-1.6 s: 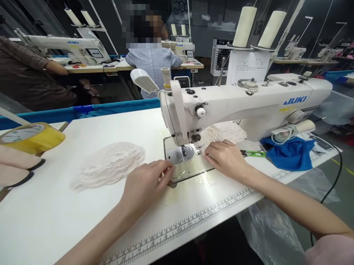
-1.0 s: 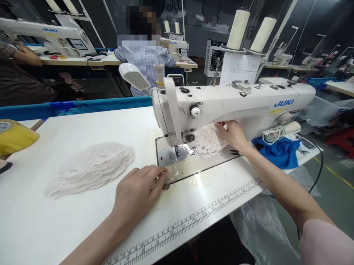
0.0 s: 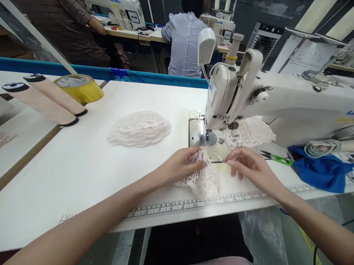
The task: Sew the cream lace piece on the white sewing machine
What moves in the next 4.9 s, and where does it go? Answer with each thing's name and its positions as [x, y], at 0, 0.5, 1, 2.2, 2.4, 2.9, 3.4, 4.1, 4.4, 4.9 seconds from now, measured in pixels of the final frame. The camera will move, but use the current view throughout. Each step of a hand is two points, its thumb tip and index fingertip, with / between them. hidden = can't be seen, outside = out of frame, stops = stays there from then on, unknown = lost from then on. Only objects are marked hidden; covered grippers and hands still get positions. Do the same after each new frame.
cream lace piece: [200, 175] [205, 166] [211, 158] [212, 159] [214, 156] [216, 150] [216, 148] [218, 147] stops
left hand: [209, 163]/[207, 161] [201, 155]/[199, 154] [198, 156]/[200, 157] [203, 157]/[207, 148] [206, 162]/[211, 156] [208, 161]/[213, 152] [208, 156]/[211, 149] [211, 155]/[211, 146] stops
right hand: [228, 164]/[227, 162] [210, 157]/[209, 155] [213, 159]/[208, 157] [208, 149]/[209, 151] [211, 144]/[211, 149] [220, 143]/[219, 140] [220, 147]/[212, 141] [219, 146]/[212, 139] [220, 146]/[213, 141] [222, 144]/[214, 141]

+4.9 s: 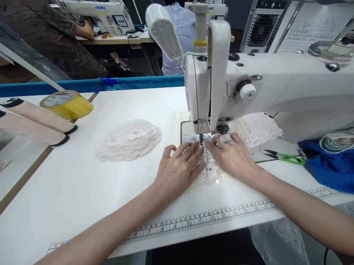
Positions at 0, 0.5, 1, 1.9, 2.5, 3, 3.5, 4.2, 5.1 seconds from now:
cream lace piece: [207, 161] [203, 153] [205, 151] [200, 156] [203, 149] [203, 145] [201, 149] [201, 143] [198, 138]
left hand: [204, 163]/[205, 150] [192, 173]/[199, 173] [204, 158]/[204, 160] [198, 173]/[209, 163] [198, 158]/[207, 151] [200, 147]/[204, 153] [200, 167]/[208, 158] [199, 155]/[205, 149] [198, 158]/[205, 150]
right hand: [218, 149]/[210, 145] [217, 163]/[218, 169] [216, 148]/[210, 147] [217, 163]/[212, 167] [216, 151]/[210, 155] [209, 146]/[208, 147] [210, 156]/[208, 159] [209, 149]/[206, 149] [209, 154]/[206, 150]

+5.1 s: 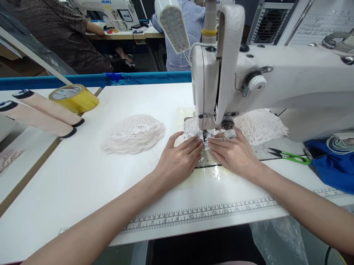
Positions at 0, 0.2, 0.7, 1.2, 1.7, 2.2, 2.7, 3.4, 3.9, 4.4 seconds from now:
cream lace piece: [201, 133] [202, 131] [200, 130] [199, 129] [205, 153] [208, 157] [209, 158] [209, 155] stops
left hand: [201, 153]/[207, 146] [201, 152]/[208, 145] [201, 150]/[206, 143] [201, 150]/[206, 141] [196, 148]/[194, 145] [203, 156]/[208, 146] [204, 157]/[206, 147] [209, 175]/[208, 162] [203, 163]/[209, 149] [198, 162]/[208, 151]
right hand: [212, 150]/[208, 146] [212, 149]/[208, 144] [213, 147]/[207, 140] [212, 147]/[208, 138] [224, 145]/[210, 142] [222, 149]/[211, 145] [217, 149]/[210, 141] [217, 151]/[210, 152] [224, 154]/[211, 158] [223, 154]/[210, 159]

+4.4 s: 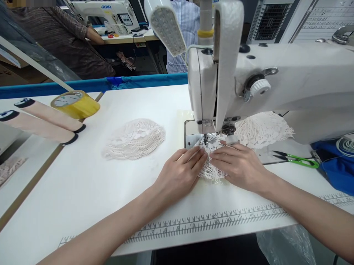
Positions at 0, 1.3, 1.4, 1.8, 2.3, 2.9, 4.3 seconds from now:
cream lace piece: [210, 158] [207, 151] [206, 149] [205, 144] [203, 140] [201, 137] [194, 181]
left hand: [199, 167]/[209, 156] [200, 162]/[208, 154] [200, 159]/[208, 152] [205, 168]/[209, 156] [206, 164]/[208, 151] [206, 163]/[206, 149] [202, 162]/[195, 167]
right hand: [225, 160]/[212, 164] [217, 157]/[209, 158] [217, 156]/[209, 156] [216, 156]/[209, 155] [220, 152]/[210, 151] [221, 150]/[211, 148] [207, 165]/[207, 154]

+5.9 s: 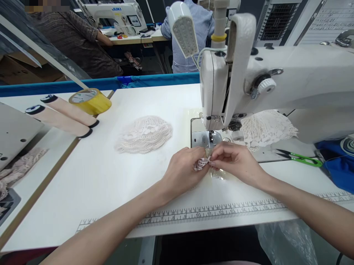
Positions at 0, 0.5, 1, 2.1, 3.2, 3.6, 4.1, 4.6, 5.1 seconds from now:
cream lace piece: [202, 164] [202, 167] [204, 167] [204, 166] [203, 163] [203, 162] [203, 162] [204, 160] [204, 156]
left hand: [207, 161]/[202, 167] [210, 160]/[198, 169] [206, 160]/[199, 169] [209, 167]/[217, 159] [211, 166]/[217, 158] [212, 167]/[216, 157] [212, 166]/[217, 157] [211, 163]/[216, 155] [212, 160]/[216, 151]
right hand: [211, 165]/[213, 162] [214, 163]/[212, 159] [218, 163]/[211, 163] [217, 150]/[215, 153] [226, 151]/[211, 142] [224, 152]/[211, 146] [223, 143]/[220, 133] [226, 152]/[214, 149] [227, 149]/[213, 143]

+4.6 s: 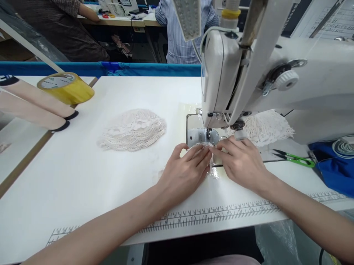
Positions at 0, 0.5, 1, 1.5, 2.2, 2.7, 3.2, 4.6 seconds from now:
cream lace piece: [201, 160] [201, 156] [204, 154] [204, 152] [205, 150] [206, 148] [205, 147] [206, 150]
left hand: [209, 163]/[214, 155] [210, 160]/[214, 151] [210, 159]/[218, 148] [209, 157]/[215, 146] [210, 157]/[215, 145] [209, 155]/[213, 144] [192, 160]/[202, 158] [204, 160]/[212, 153]
right hand: [224, 152]/[212, 149] [226, 149]/[211, 142] [227, 146]/[216, 144] [226, 145]/[216, 142] [229, 146]/[217, 143] [226, 145]/[215, 141] [218, 147]/[214, 153] [221, 151]/[216, 156]

